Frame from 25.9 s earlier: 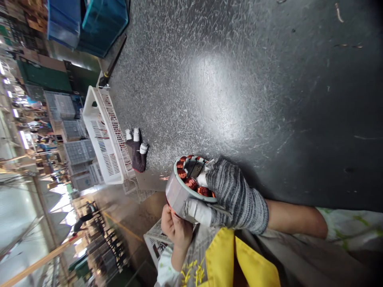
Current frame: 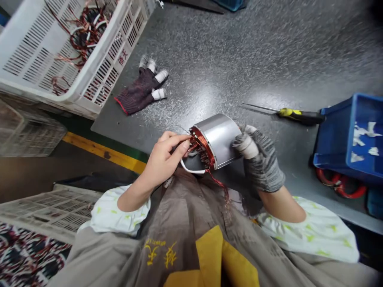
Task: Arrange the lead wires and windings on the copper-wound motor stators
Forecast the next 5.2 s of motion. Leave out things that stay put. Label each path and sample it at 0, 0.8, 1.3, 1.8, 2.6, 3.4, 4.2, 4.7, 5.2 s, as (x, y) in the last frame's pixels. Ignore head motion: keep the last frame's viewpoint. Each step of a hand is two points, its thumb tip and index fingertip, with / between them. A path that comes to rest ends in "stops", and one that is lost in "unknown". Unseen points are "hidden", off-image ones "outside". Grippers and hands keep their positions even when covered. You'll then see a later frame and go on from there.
flat dark metal tool: hidden hidden hidden (274, 120) hidden (270, 111) (267, 115) (270, 110) (266, 115)
left hand: (191, 144)/(193, 143) (187, 150)/(191, 148) (188, 151)/(191, 150) (189, 151)/(192, 152) (189, 150)/(189, 150) (188, 149)/(189, 150) (189, 149)/(187, 152) stops
right hand: (233, 137)/(225, 137) (239, 127)/(248, 137) unknown

